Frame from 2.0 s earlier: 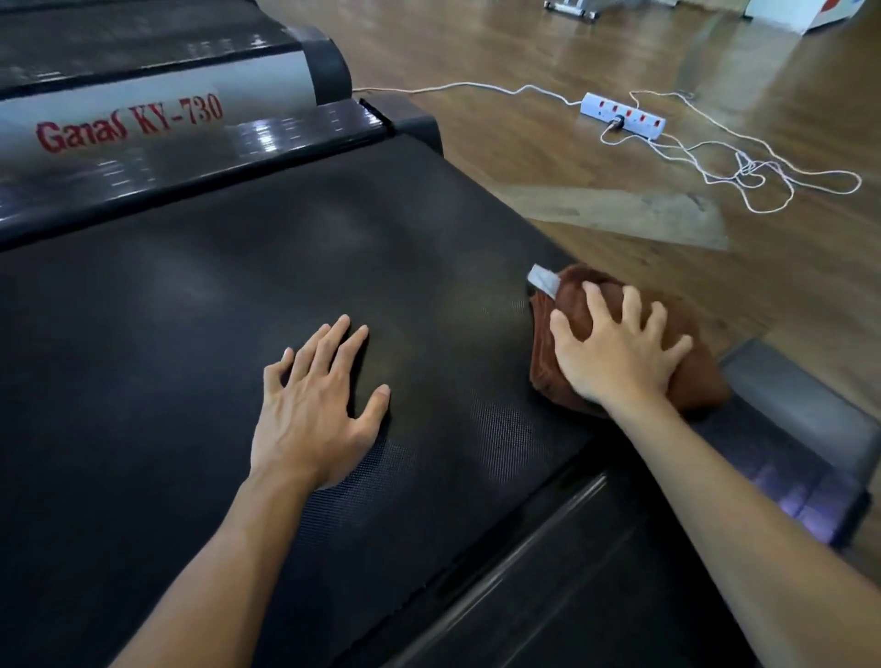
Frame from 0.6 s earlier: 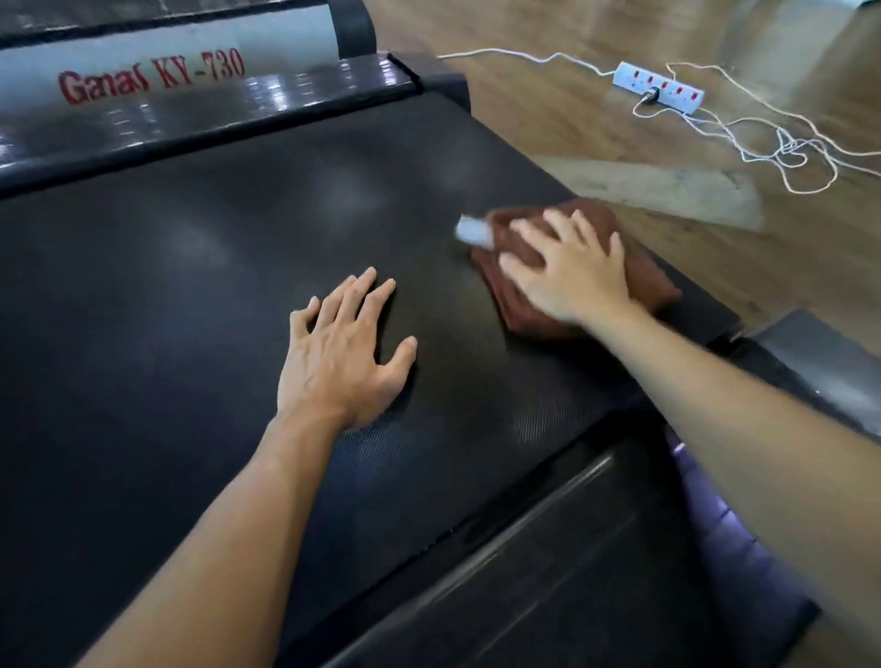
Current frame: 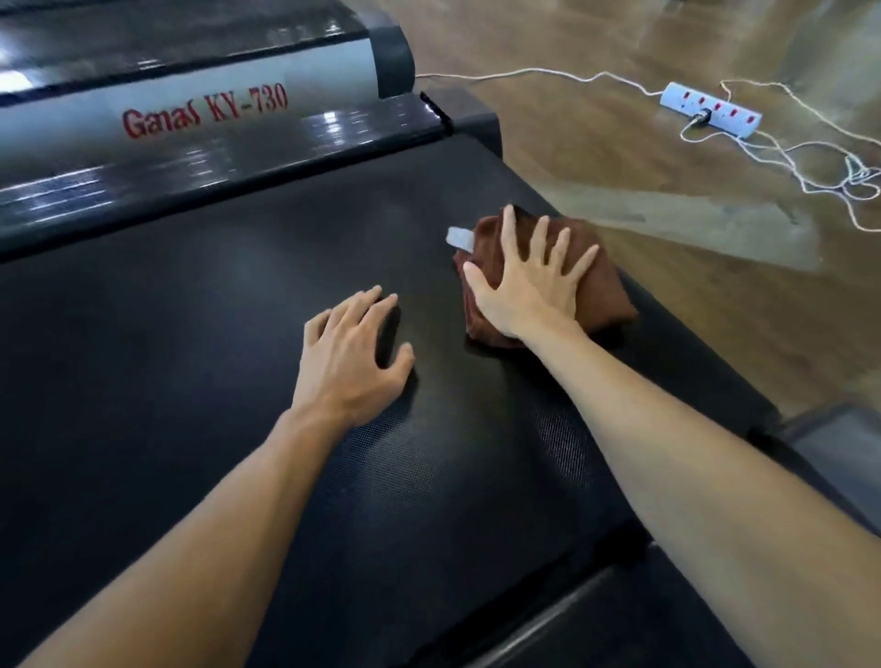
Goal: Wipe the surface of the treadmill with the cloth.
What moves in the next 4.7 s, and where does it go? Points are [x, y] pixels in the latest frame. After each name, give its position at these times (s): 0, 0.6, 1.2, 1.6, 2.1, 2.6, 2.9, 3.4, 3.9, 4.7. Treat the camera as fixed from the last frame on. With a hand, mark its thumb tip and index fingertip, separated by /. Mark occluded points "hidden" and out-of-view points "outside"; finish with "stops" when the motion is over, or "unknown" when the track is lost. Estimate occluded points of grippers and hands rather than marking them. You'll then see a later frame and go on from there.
brown cloth: [542, 278] [528, 289] [503, 207] [487, 191] [449, 178] [441, 199] [454, 168] [459, 164] [490, 216] [429, 437]
left hand: [408, 343]/[391, 295] [385, 287]/[353, 246] [386, 291]/[354, 250] [386, 289]/[353, 247] [386, 288]/[353, 247] [385, 290]/[352, 247] [385, 288]/[353, 247] [385, 290]/[352, 249] [386, 291]/[354, 250] [224, 514]/[199, 448]
right hand: [471, 268]/[511, 217] [461, 300]/[464, 261] [448, 206]/[468, 184] [437, 189]/[455, 169] [398, 181]/[412, 162] [389, 209]/[398, 181] [402, 170]/[426, 152] [408, 165]/[430, 146] [433, 217]/[456, 189] [345, 449]/[362, 380]

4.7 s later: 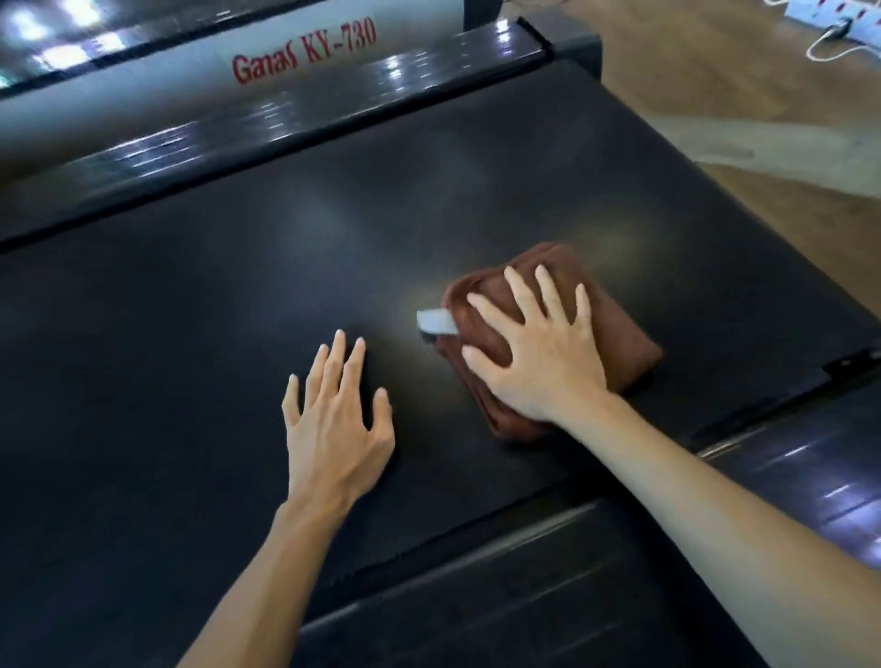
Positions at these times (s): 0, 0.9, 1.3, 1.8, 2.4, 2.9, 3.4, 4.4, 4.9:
brown cloth: [545, 337] [444, 335] [431, 339] [436, 328] [381, 254] [347, 293] [354, 458] [342, 446] [344, 451]
left hand: [379, 386]/[355, 337] [363, 404]/[332, 348] [360, 405]/[325, 345] [484, 344]/[467, 284] [430, 268]/[399, 220] [398, 310]/[356, 250] [400, 471]/[358, 389] [344, 438]/[333, 377] [346, 443]/[326, 377]
right hand: [472, 344]/[481, 292] [373, 331]/[394, 283] [550, 328]/[543, 300] [551, 338]/[542, 296] [550, 336]/[541, 298] [547, 339]/[543, 299] [545, 337]/[543, 295] [368, 415]/[365, 363] [358, 421]/[344, 370]

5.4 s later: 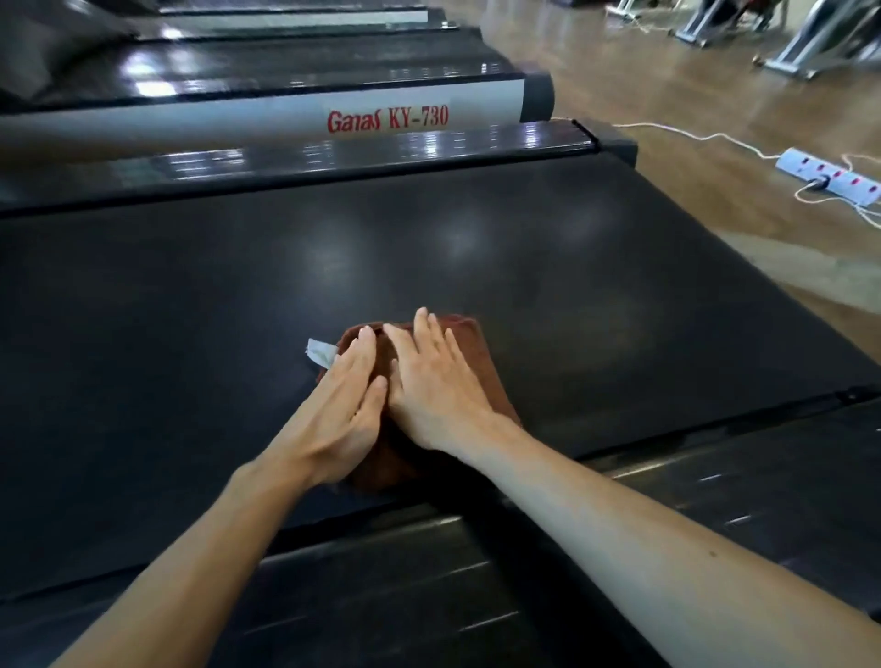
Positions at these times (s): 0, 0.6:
brown cloth: [417, 393] [632, 338]
right hand: [394, 364]/[397, 324] [601, 315]/[627, 287]

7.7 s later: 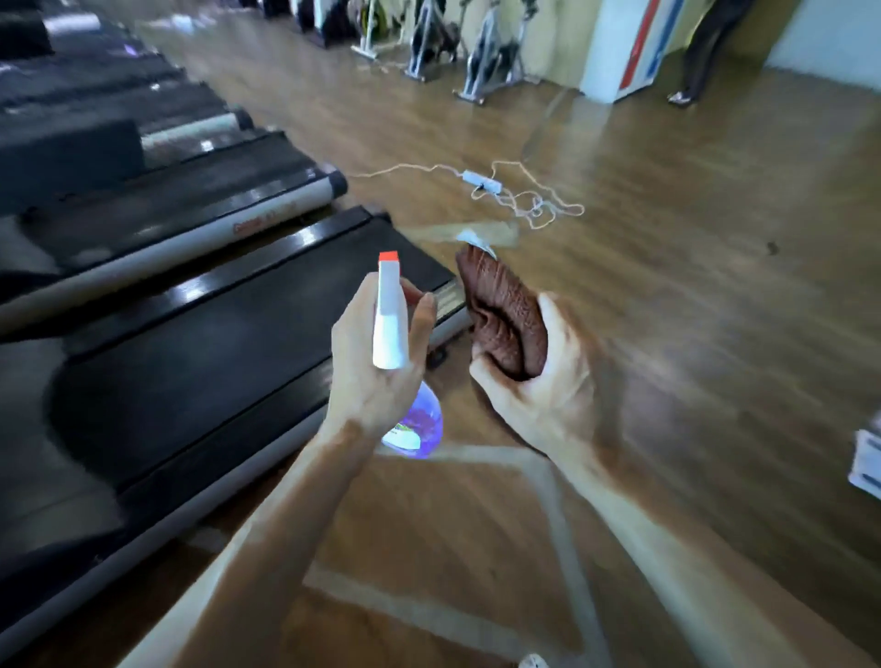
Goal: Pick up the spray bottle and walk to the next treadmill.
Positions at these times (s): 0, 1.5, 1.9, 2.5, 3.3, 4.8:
brown cloth: hidden hidden outside outside outside [224, 3]
spray bottle of purple cleaner: hidden hidden outside outside outside [195, 17]

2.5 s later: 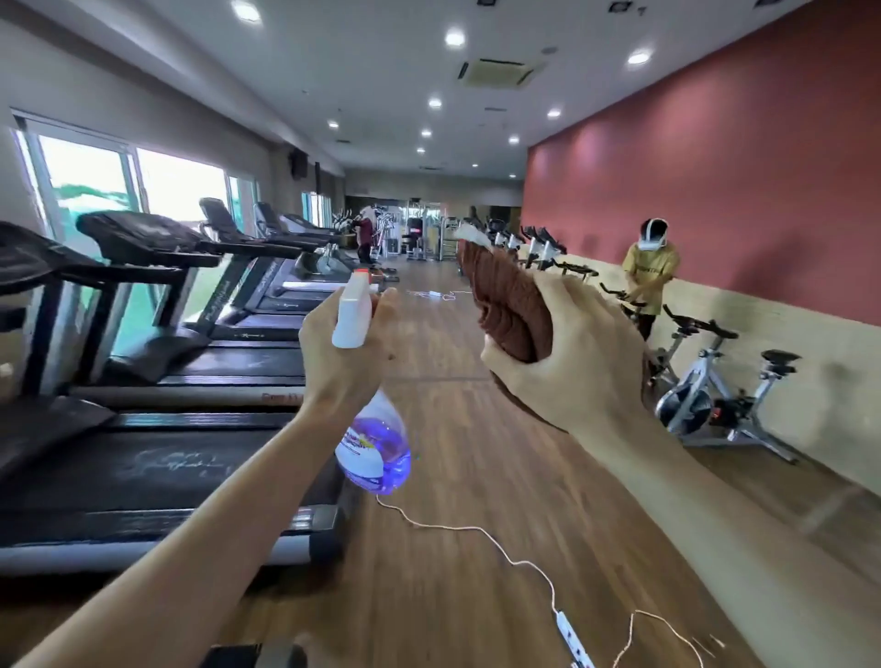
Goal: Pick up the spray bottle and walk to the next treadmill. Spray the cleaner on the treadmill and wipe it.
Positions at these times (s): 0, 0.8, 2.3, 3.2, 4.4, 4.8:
brown cloth: [512, 310] [345, 278] [279, 325] [298, 443] [166, 454] [146, 458]
spray bottle of purple cleaner: [368, 399] [283, 318] [236, 334] [265, 456] hidden hidden
left hand: [396, 291]/[386, 324] [285, 277]/[288, 284] [247, 319]/[243, 322] [281, 445]/[275, 445] unknown
right hand: [496, 332]/[525, 279] [338, 285]/[344, 268] [270, 328]/[285, 324] [288, 444]/[304, 443] [156, 456]/[172, 452] [135, 459]/[152, 455]

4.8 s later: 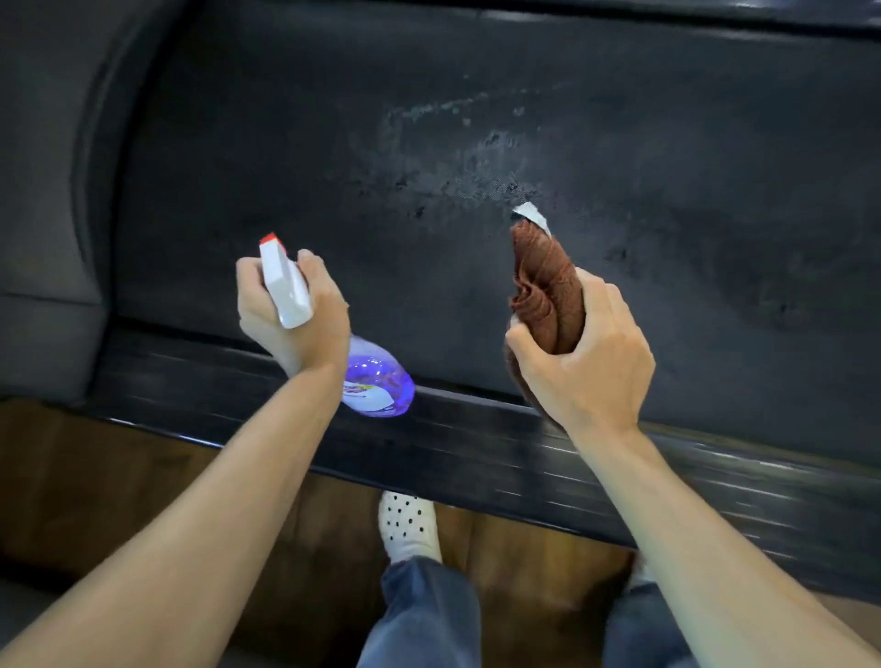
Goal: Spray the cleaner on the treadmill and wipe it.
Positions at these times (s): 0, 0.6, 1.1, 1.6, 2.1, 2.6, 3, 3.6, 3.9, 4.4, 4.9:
brown cloth: [548, 296] [559, 243] [475, 166] [393, 198] [95, 336] [76, 355] [81, 346] [86, 346] [94, 345] [231, 343] [345, 291]
spray bottle of purple cleaner: hidden [375, 265] [369, 162] [312, 195] [55, 322] [48, 351] [56, 358] [53, 361] [35, 376] stops
right hand: [514, 311]/[558, 269] [528, 256]/[566, 217] [447, 183]/[482, 141] [365, 216]/[399, 171] [50, 366]/[70, 289] [32, 376]/[68, 330] [40, 369]/[74, 319] [38, 371]/[77, 310] [40, 368]/[86, 305] [184, 355]/[225, 311] [291, 289]/[329, 236]

